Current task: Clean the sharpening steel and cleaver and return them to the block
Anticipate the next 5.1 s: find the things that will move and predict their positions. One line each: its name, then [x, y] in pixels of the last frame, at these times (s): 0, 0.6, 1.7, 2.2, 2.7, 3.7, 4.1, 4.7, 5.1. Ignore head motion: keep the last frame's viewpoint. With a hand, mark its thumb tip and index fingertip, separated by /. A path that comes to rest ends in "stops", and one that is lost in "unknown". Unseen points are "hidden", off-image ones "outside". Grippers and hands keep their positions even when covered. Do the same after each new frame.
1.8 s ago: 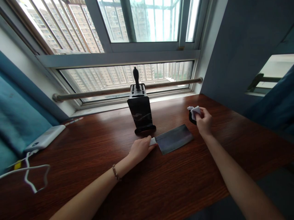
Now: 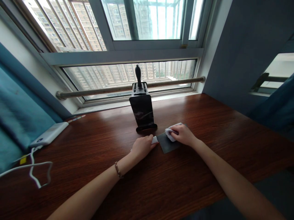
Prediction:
white-handled cleaver: [169, 143] [174, 137] [175, 134] [171, 140] [169, 141] [168, 142] [173, 135] [172, 140] [171, 139]
white and black cloth: hidden [164, 137] [164, 145] [178, 131] [169, 137] [173, 135] [167, 146] [183, 128] [168, 141]

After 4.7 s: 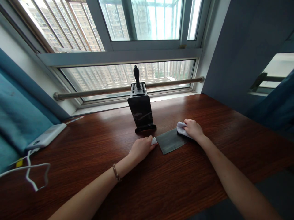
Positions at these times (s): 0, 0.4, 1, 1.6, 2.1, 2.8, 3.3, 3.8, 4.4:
white and black cloth: [183, 129] [167, 142] [178, 144] [190, 134] [191, 140] [177, 146] [193, 135] [192, 131] [192, 136]
right hand: [185, 126]/[185, 127] [169, 138]/[168, 138] [177, 141]/[177, 139] [188, 131]/[189, 129] [188, 139]/[188, 130] [175, 148]/[174, 126] [190, 131]/[194, 121] [187, 126]/[192, 126] [182, 127]/[184, 128]

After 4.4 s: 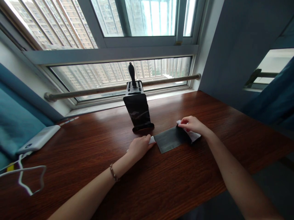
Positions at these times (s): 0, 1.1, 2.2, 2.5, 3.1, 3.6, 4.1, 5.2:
white and black cloth: [189, 133] [186, 129] [185, 124] [183, 126] [185, 121] [185, 121] [185, 122] [187, 109]
right hand: [179, 124]/[181, 125] [186, 129]/[186, 128] [181, 120]/[182, 124] [182, 131]/[178, 124] [181, 120]/[182, 123] [184, 124]/[183, 123] [181, 124]/[181, 125] [187, 112]/[186, 113]

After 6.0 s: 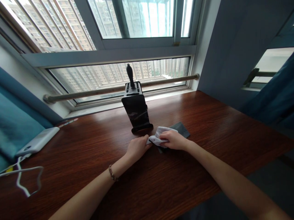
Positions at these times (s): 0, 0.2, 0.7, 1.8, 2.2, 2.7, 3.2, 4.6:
white-handled cleaver: [171, 134] [166, 141] [166, 139] [167, 139] [167, 138] [169, 138] [167, 139] [170, 132]
white and black cloth: [160, 137] [169, 130] [172, 127] [182, 134] [175, 124] [158, 134] [175, 122] [158, 145]
right hand: [162, 145]/[164, 143] [172, 135]/[173, 135] [174, 131]/[174, 131] [180, 133]/[180, 134] [176, 125]/[177, 126] [161, 144]/[157, 140] [177, 127]/[177, 124] [163, 153]/[160, 153]

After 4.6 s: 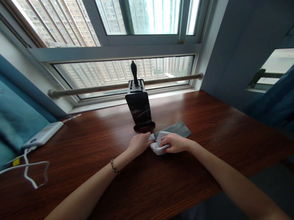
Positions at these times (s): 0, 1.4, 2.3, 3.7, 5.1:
white-handled cleaver: [171, 131] [168, 127] [155, 125] [152, 141] [141, 118]
white and black cloth: [159, 143] [192, 119] [189, 111] [171, 139] [172, 131]
left hand: [154, 141]/[149, 140] [153, 135]/[147, 138] [130, 122]/[132, 121] [130, 127]/[135, 126] [125, 119]/[119, 110]
right hand: [164, 151]/[161, 151] [192, 110]/[190, 112] [194, 108]/[193, 114] [180, 142]/[175, 143] [179, 138]/[175, 133]

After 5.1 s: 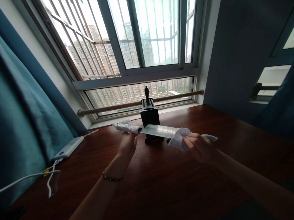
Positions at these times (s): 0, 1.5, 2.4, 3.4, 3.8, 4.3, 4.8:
white-handled cleaver: [154, 130] hidden [130, 88] [139, 96] [142, 98] [144, 99] [147, 100]
right hand: [187, 145]/[184, 140] [186, 139]/[182, 137] [187, 137]/[184, 135] [186, 138]/[182, 135] stops

